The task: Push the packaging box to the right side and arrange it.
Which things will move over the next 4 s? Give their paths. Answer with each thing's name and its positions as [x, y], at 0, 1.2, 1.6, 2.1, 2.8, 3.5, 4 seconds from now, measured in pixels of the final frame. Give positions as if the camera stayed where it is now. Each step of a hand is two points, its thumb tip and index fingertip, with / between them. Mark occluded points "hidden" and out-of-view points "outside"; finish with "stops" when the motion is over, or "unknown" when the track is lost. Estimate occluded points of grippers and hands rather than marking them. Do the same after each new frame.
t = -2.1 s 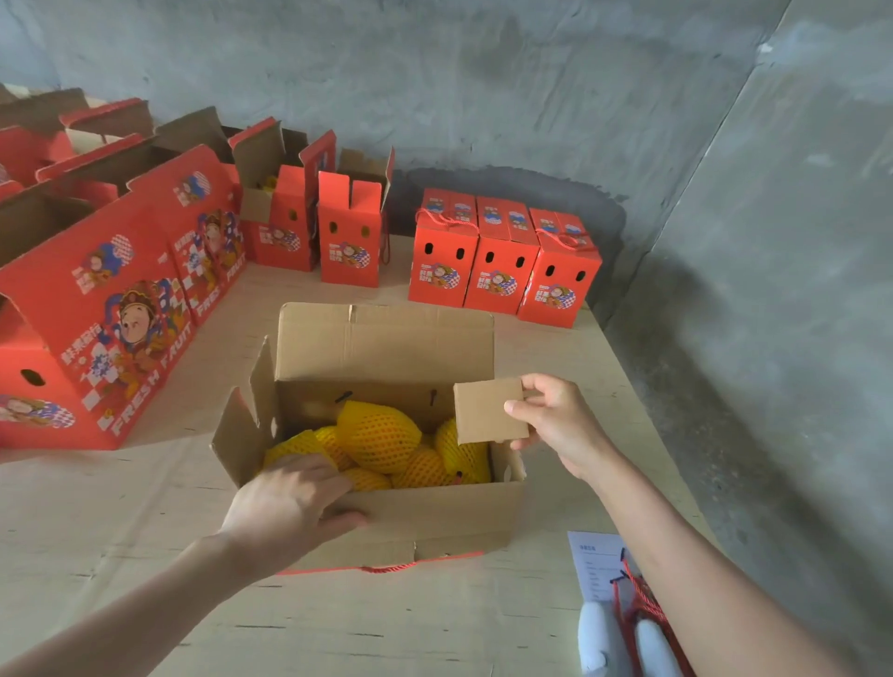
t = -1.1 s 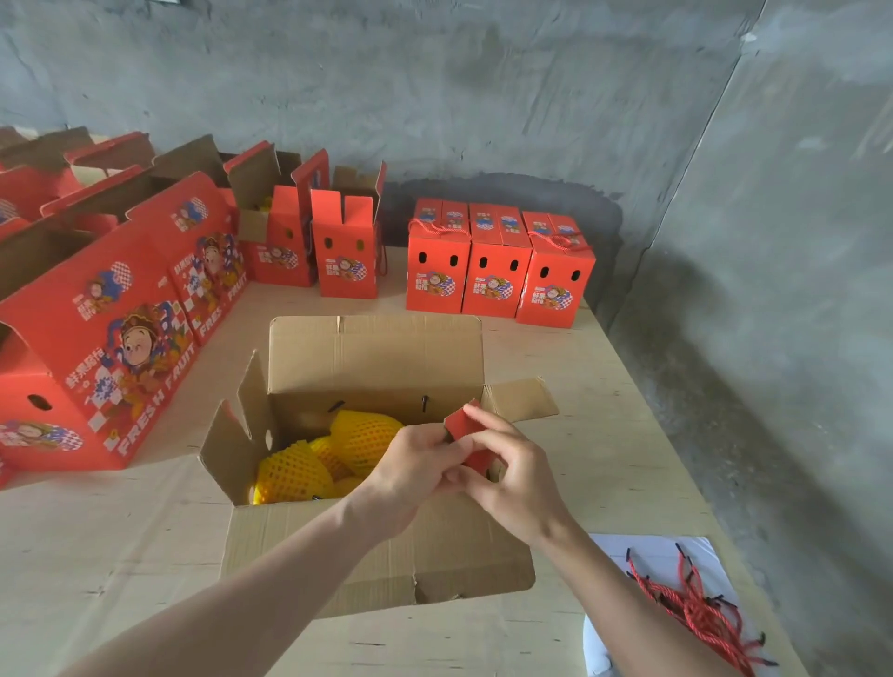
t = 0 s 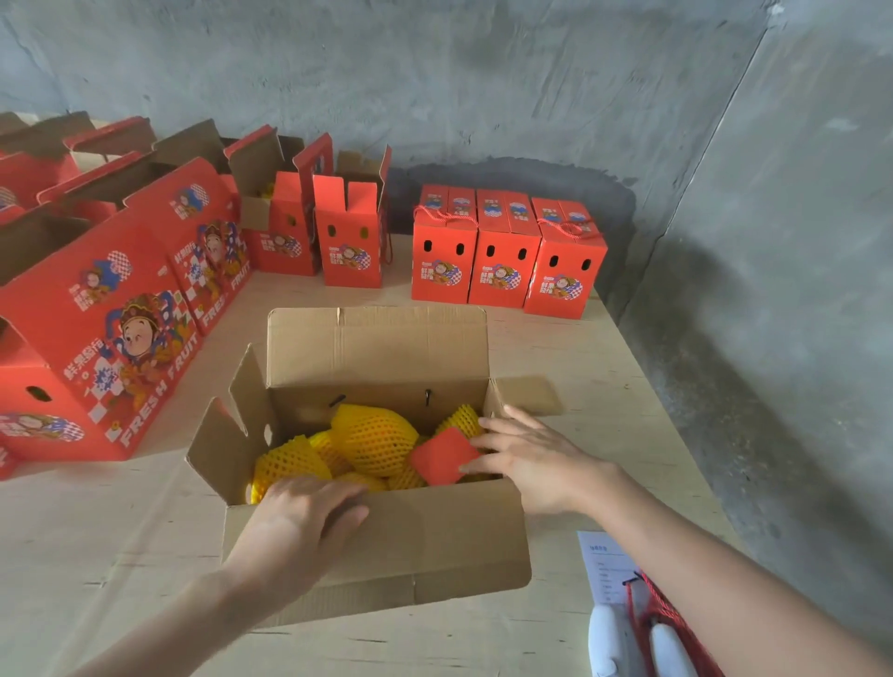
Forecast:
red fruit box with torn flap: [380, 468] [440, 431] [447, 427] [451, 427] [584, 395] [627, 363] [653, 386]
left hand: [371, 494]/[367, 500] [380, 413]/[382, 381] [408, 460]/[405, 425] [404, 449]/[414, 418] [551, 396]/[553, 402] [601, 363]/[601, 361] [640, 398]/[629, 377]
right hand: [497, 482]/[445, 460] [494, 399]/[508, 395] [490, 425]/[518, 419] [527, 448]/[525, 434] [551, 440]/[567, 443] [589, 387]/[602, 397] [637, 426]/[651, 438]

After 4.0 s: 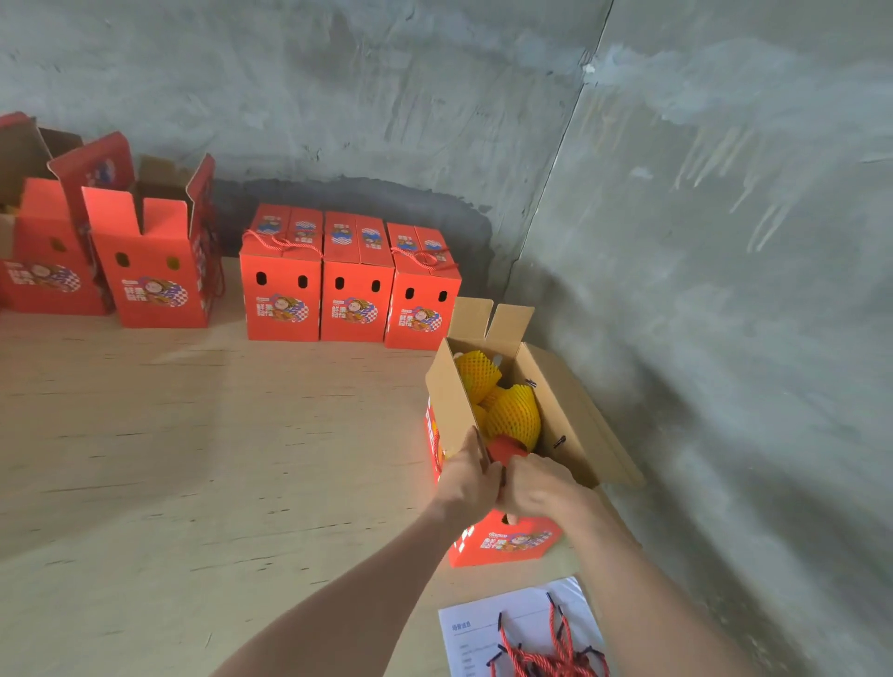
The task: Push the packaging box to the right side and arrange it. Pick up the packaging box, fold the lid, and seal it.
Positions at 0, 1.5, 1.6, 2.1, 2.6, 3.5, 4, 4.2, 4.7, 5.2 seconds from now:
red fruit box with torn flap: [502, 440] hidden hidden hidden [532, 429] stops
right hand: [489, 486]/[504, 496] outside outside outside outside outside/[27, 616] [136, 543]/[118, 559] [342, 527]/[298, 528] [277, 583]/[249, 566] [189, 626]/[177, 612]

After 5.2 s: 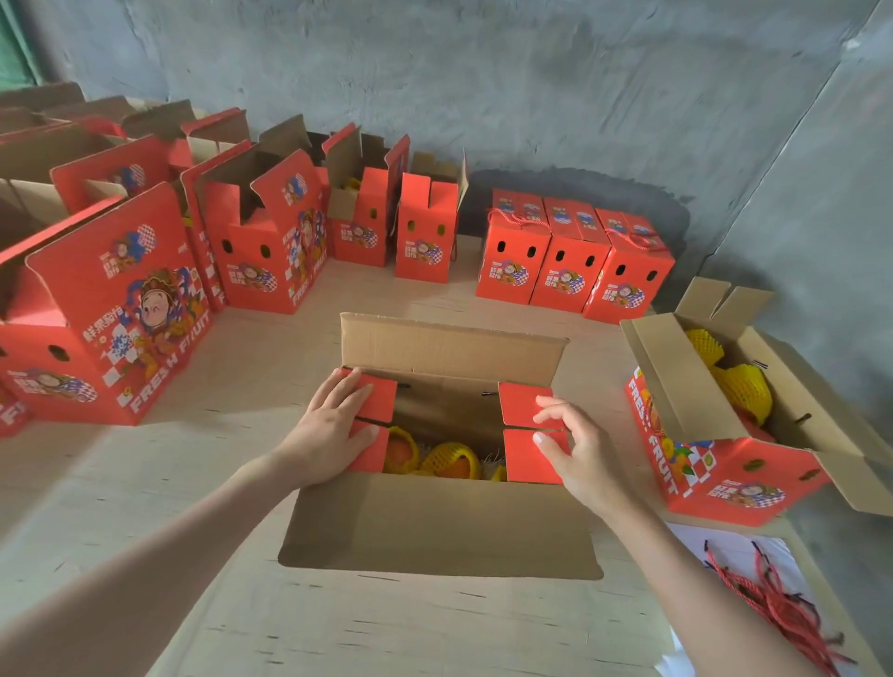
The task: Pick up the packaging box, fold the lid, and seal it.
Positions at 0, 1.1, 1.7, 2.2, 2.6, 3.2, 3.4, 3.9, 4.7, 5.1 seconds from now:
left hand: [376, 419]/[369, 376] [324, 381]/[360, 392] [340, 390]/[350, 381] [344, 397]/[355, 405] [337, 405]/[345, 378] [349, 400]/[343, 329] [344, 396]/[340, 343] [341, 399]/[344, 357] [389, 401]/[402, 363] [388, 402]/[405, 367]
right hand: [538, 435]/[532, 425] [560, 412]/[567, 459] [556, 429]/[547, 424] [546, 417]/[544, 432] [545, 420]/[551, 421] [533, 415]/[555, 358] [555, 407]/[538, 382] [532, 415]/[526, 391] [533, 426]/[518, 397] [531, 424]/[517, 400]

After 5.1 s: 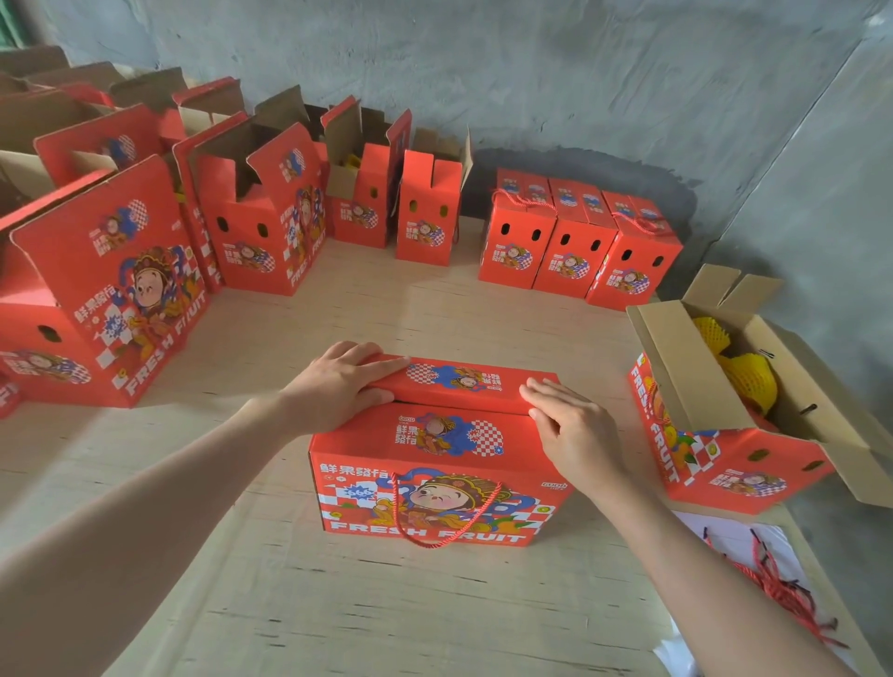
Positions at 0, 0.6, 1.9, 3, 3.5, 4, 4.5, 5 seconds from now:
red fruit box with rope handles: [440, 447] [440, 448] [474, 424] [491, 432] [504, 412] [526, 397] [529, 383] [561, 336]
left hand: [392, 389]/[408, 353] [399, 396]/[409, 353] [444, 379]/[395, 368] [442, 322]/[429, 347] [474, 380]/[447, 338] [479, 399]/[495, 397] [490, 383]/[505, 379] [521, 338]/[531, 320]
right hand: [537, 413]/[524, 388] [512, 431]/[504, 388] [516, 437]/[526, 442] [494, 275]/[491, 279] [510, 226]/[505, 228] [524, 304]/[526, 324] [493, 409]/[501, 360] [524, 340]/[537, 314]

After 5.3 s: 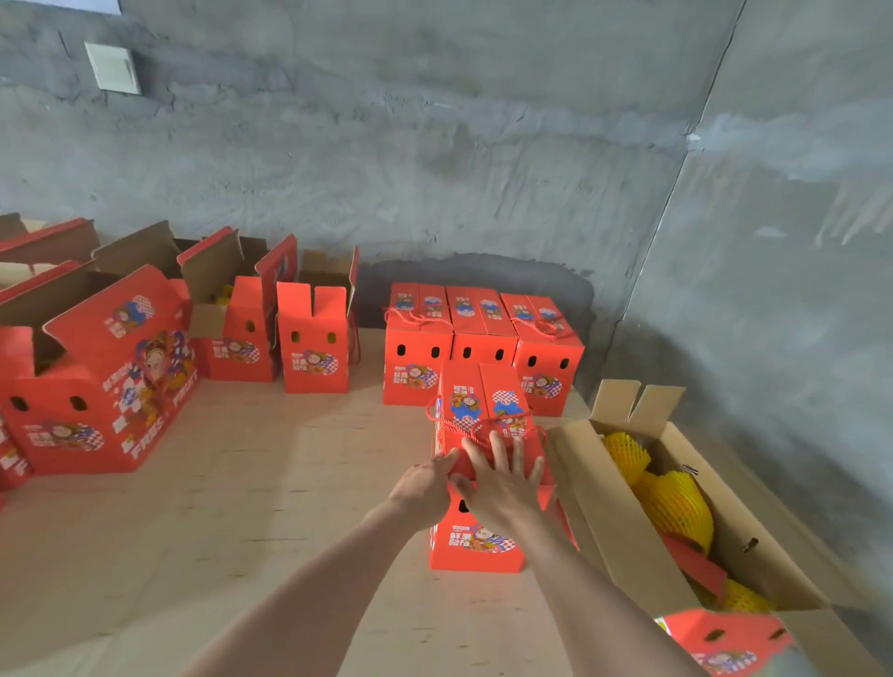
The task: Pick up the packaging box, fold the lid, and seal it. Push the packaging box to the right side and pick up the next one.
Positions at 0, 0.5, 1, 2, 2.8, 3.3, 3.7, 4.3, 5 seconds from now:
red fruit box with rope handles: [486, 461] [522, 430] [530, 425] hidden [524, 429] stops
left hand: [442, 467]/[456, 442] [481, 432]/[497, 407] [473, 427]/[485, 418] outside outside [72, 595]/[19, 613] [197, 578]/[89, 668] outside outside
right hand: [454, 469]/[465, 433] [492, 428]/[504, 405] [490, 415]/[512, 388] [154, 526]/[151, 491] outside [136, 666]/[159, 667] [321, 590]/[302, 606] [387, 548]/[387, 552] [449, 642]/outside

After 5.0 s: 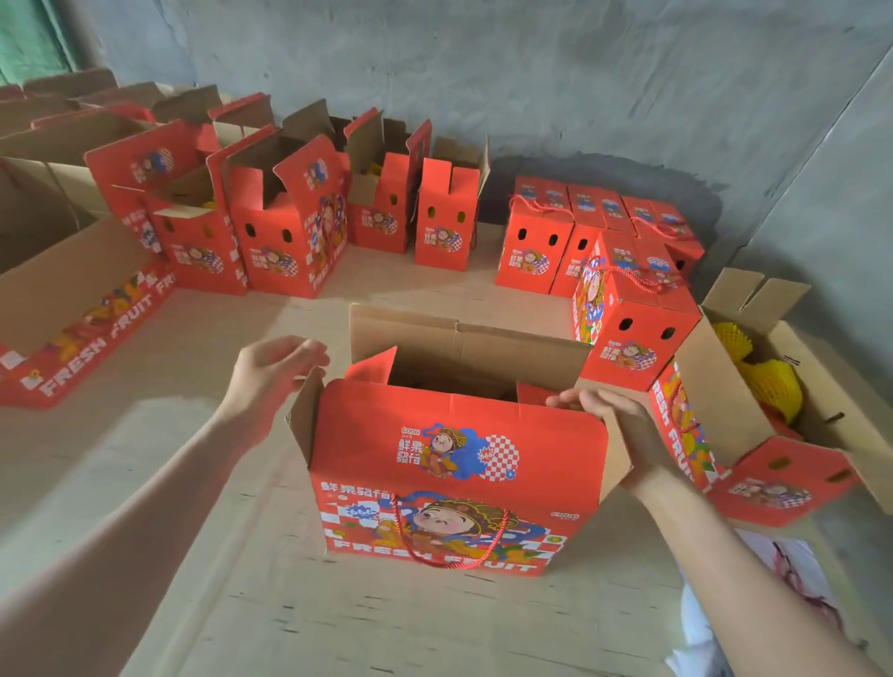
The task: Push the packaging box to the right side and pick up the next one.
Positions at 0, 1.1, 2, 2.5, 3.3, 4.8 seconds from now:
left hand: [318, 347]/[325, 355] [369, 430]/[362, 404] [356, 418]/[369, 409] [331, 414]/[364, 394] [336, 392]/[357, 391] [342, 410]/[355, 359]
right hand: [578, 392]/[558, 406] [556, 489]/[547, 401] [600, 518]/[554, 464] [578, 445]/[565, 444] [570, 427]/[565, 443] [586, 397]/[579, 397]

